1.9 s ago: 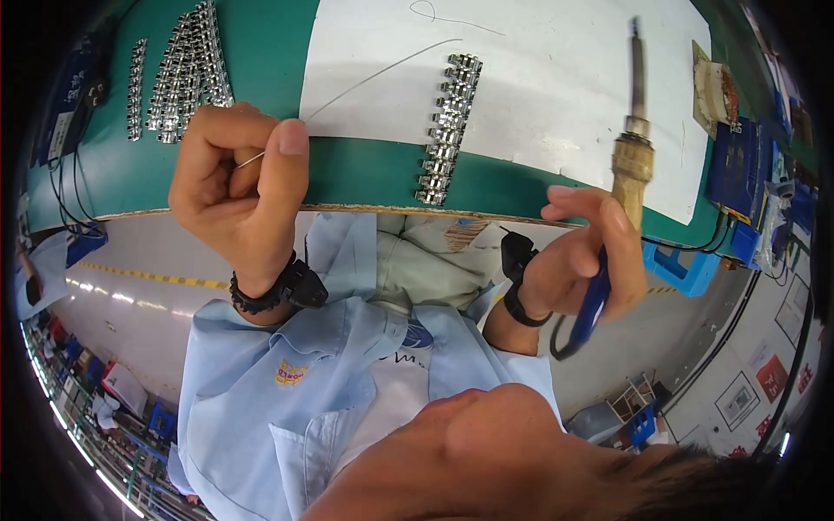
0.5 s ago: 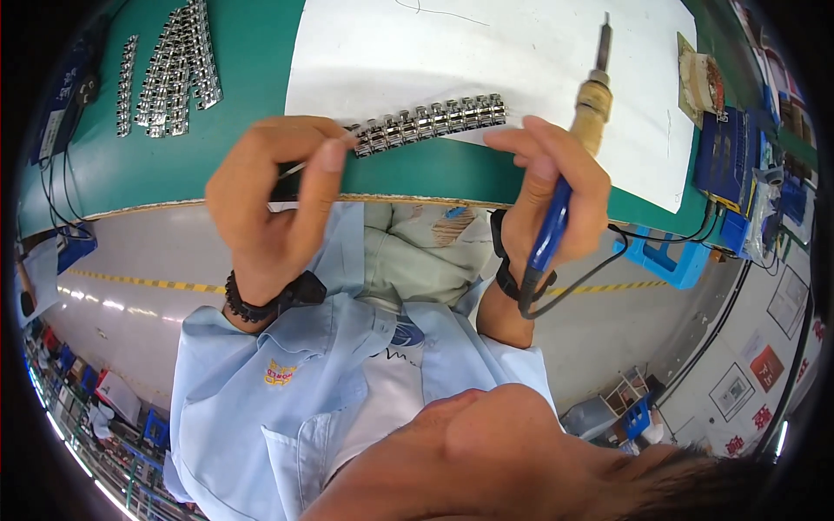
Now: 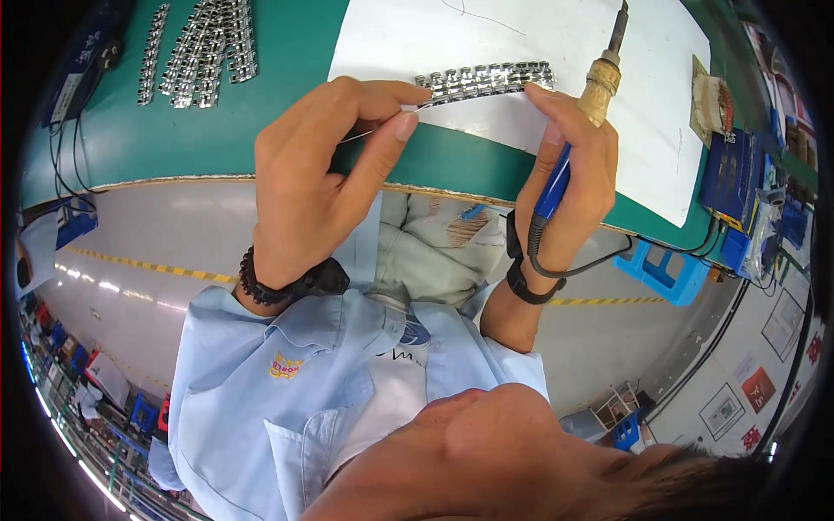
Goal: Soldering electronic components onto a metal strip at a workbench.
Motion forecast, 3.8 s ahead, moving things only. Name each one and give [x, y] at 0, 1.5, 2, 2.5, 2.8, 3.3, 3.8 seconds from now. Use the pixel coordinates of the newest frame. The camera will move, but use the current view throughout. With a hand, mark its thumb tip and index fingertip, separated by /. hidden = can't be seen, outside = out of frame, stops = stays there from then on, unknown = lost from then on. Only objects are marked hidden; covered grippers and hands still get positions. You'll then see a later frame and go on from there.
soldering iron with blue handle: [589, 111] [577, 238] [522, 226] [511, 213] [514, 225] [514, 214] [517, 210]
thin solder wire: [424, 107] [353, 145] [340, 159] [345, 159] [334, 157] [349, 159] [345, 162]
left hand: [403, 121]/[391, 120] [324, 148]/[297, 165] [309, 173]/[279, 191] [311, 178]/[283, 191] [302, 174]/[279, 186] [326, 174]/[298, 185] [323, 175]/[295, 186]
right hand: [559, 114]/[538, 97] [559, 325]/[587, 268] [527, 305]/[549, 240] [511, 294]/[538, 229] [511, 304]/[539, 241] [519, 293]/[540, 228] [525, 290]/[545, 225]

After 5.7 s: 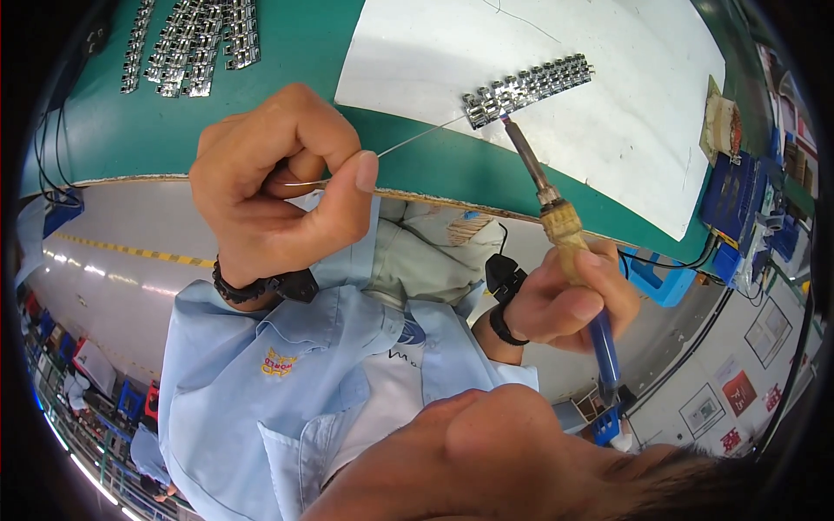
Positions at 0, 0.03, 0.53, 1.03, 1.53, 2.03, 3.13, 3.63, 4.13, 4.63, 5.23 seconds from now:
soldering iron with blue handle: [566, 234] [563, 232] [555, 214] [574, 227] [566, 209] [569, 220] [581, 227] [577, 213] [574, 206] [586, 219] [575, 203]
thin solder wire: [394, 147] [395, 146] [397, 141] [413, 127] [414, 126] [437, 122] [429, 119] [421, 122] [420, 121] [406, 102] [422, 121]
left hand: [366, 159]/[338, 170] [368, 159]/[340, 170] [372, 154]/[349, 163] [395, 131]/[369, 144] [389, 133]/[368, 144] [417, 126]/[390, 138] [407, 118]/[387, 131] [413, 119]/[390, 129] [416, 120]/[394, 129] [396, 84]/[376, 104] [417, 116]/[400, 125]
right hand: [584, 311]/[588, 251] [580, 309]/[587, 251] [572, 292]/[582, 231] [600, 296]/[595, 244] [592, 275]/[591, 226] [589, 294]/[591, 239] [611, 302]/[608, 244] [612, 283]/[603, 225] [612, 276]/[602, 216] [619, 305]/[610, 236] [614, 299]/[593, 219]

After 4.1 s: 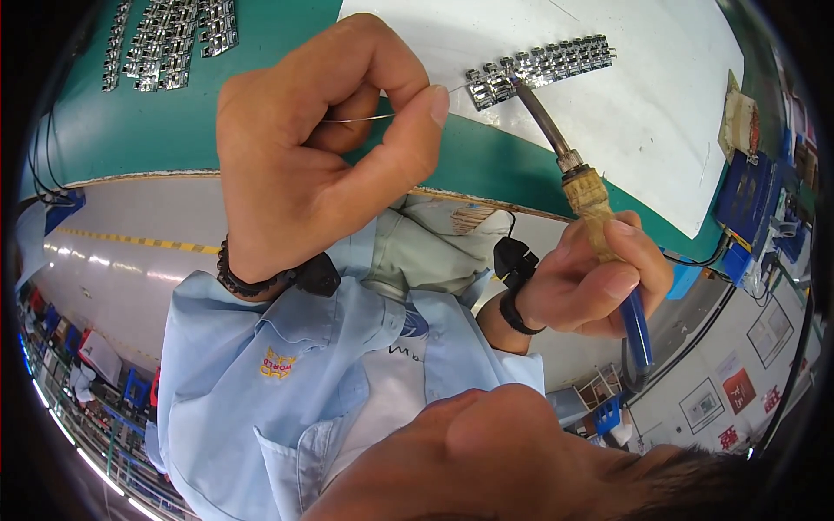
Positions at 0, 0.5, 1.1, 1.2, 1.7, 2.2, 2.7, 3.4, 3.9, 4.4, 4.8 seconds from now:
soldering iron with blue handle: [590, 204] [603, 219] [592, 201] [592, 201] [616, 221] [627, 244] [617, 266] [565, 251] [554, 234] [569, 255] [549, 247]
thin solder wire: [417, 104] [401, 83] [420, 105] [421, 105] [401, 79] [437, 61] [457, 106] [375, 141] [376, 141] [385, 128] [400, 128]
metal strip with components: [541, 68] [541, 68] [541, 68] [541, 68] [541, 68] [541, 68] [513, 79] [484, 99] stops
left hand: [413, 103]/[387, 114] [389, 62]/[366, 86] [414, 99]/[395, 109] [415, 99]/[395, 109] [362, 73]/[346, 93] [441, 59]/[406, 61] [444, 114]/[438, 77] [372, 149]/[356, 145] [380, 140]/[364, 142] [387, 131]/[371, 131] [406, 120]/[391, 126]
right hand: [629, 286]/[621, 216] [634, 319]/[627, 238] [630, 313]/[610, 219] [631, 305]/[610, 215] [647, 308]/[645, 239] [643, 326]/[647, 261] [628, 338]/[632, 284] [590, 354]/[584, 274] [588, 338]/[581, 251] [591, 356]/[588, 271] [567, 334]/[578, 262]

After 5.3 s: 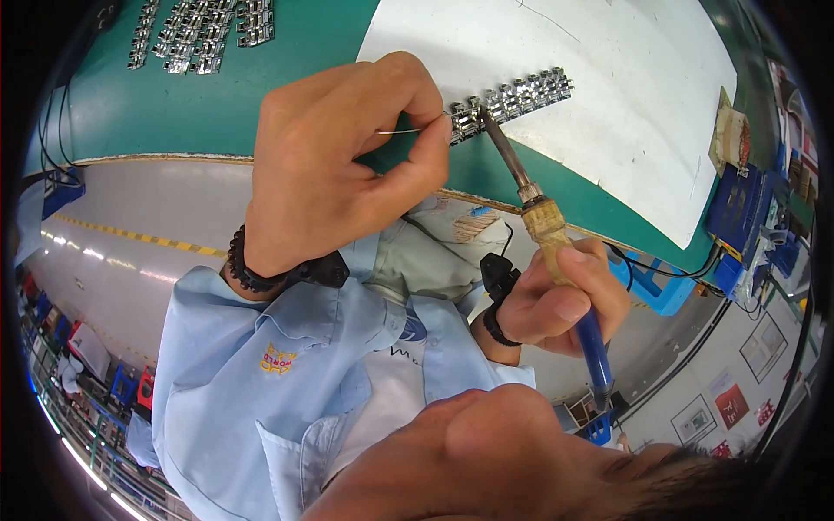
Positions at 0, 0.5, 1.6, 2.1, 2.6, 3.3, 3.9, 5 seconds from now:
soldering iron with blue handle: [549, 232] [578, 254] [573, 244] [564, 230] [564, 224] [586, 219] [590, 220] [583, 213]
thin solder wire: [427, 126] [432, 115] [433, 115] [446, 102] [453, 96] [456, 90] [459, 86] [472, 88]
left hand: [423, 124]/[410, 125] [444, 114]/[425, 119] [449, 114]/[436, 106] [446, 103]/[441, 102] [453, 97]/[446, 100] [467, 99]/[451, 98] [476, 96]/[460, 94] [473, 94]/[467, 97]
right hand: [562, 315]/[567, 247] [597, 348]/[603, 273] [593, 341]/[591, 264] [584, 310]/[590, 246] [583, 318]/[587, 243] [623, 290]/[608, 239] [638, 291]/[620, 231] [618, 285]/[610, 223]

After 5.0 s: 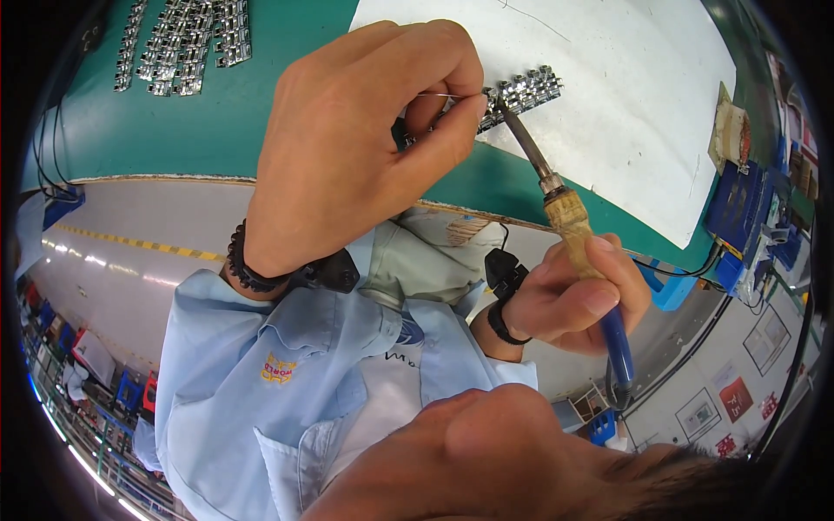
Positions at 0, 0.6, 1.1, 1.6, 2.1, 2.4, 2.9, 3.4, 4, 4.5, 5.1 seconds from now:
soldering iron with blue handle: [572, 224] [586, 237] [578, 224] [584, 227] [578, 222] [578, 218] [598, 238] [580, 234] [587, 239] [585, 239] [580, 230]
thin solder wire: [453, 96] [447, 89] [453, 98] [450, 91] [463, 93] [468, 91] [430, 63] [459, 80] [464, 60] [479, 48] [487, 48]
left hand: [455, 102]/[448, 106] [468, 93]/[458, 94] [457, 104]/[452, 105] [459, 100]/[448, 101] [464, 100]/[461, 96] [461, 100]/[462, 94] [473, 75]/[453, 78] [470, 113]/[459, 97] [502, 86]/[465, 85] [486, 75]/[458, 79] [486, 79]/[460, 79]
right hand: [607, 300]/[601, 232] [631, 315]/[616, 251] [620, 319]/[607, 240] [623, 313]/[615, 238] [617, 311]/[609, 235] [621, 301]/[610, 230] [634, 317]/[631, 242] [618, 314]/[609, 243] [619, 321]/[615, 248] stops

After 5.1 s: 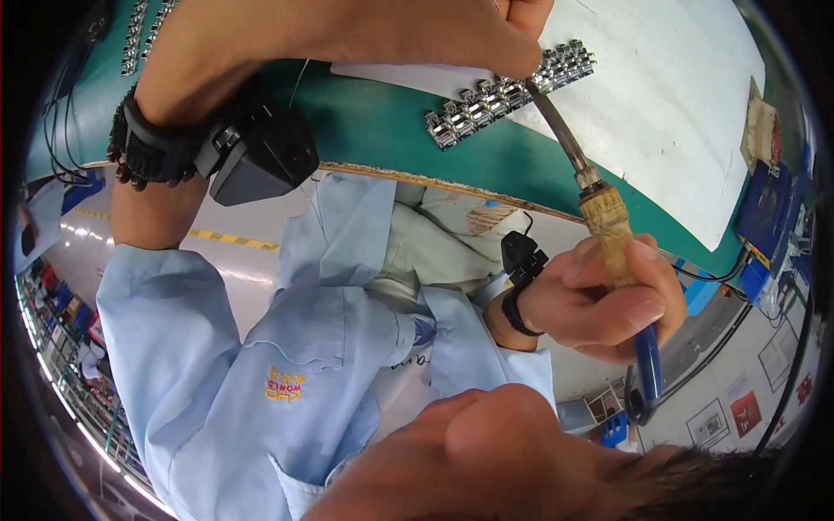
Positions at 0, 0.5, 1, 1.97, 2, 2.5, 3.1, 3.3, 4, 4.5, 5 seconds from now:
soldering iron with blue handle: [609, 221] [612, 218] [618, 210] [630, 234] [635, 238] [686, 204] [680, 202] [680, 201] [682, 202] [680, 200] [678, 208]
thin solder wire: [499, 10] [512, 11] [516, 7] [516, 4] [516, 4] hidden hidden hidden [374, 92] [363, 128] [364, 111]
metal strip with components: [511, 92] [511, 92] [511, 92] [511, 92] [511, 92] [511, 92] [511, 92] [511, 92] [489, 87] [493, 97] [490, 89]
left hand: [501, 46]/[469, 43] [504, 53]/[466, 59] [516, 48]/[489, 59] [517, 51]/[484, 61] [518, 53]/[484, 61] [513, 50]/[470, 51] [514, 56]/[475, 58] [530, 58]/[486, 60] [434, 145]/[408, 80] [391, 144]/[391, 98] [386, 116]/[411, 58]
right hand: [644, 328]/[647, 243] [662, 297]/[651, 231] [671, 289]/[659, 227] [683, 311]/[663, 235] [684, 320]/[665, 241] [706, 280]/[701, 226] [696, 264]/[694, 216] [694, 261]/[694, 216] [694, 264]/[692, 218] stops

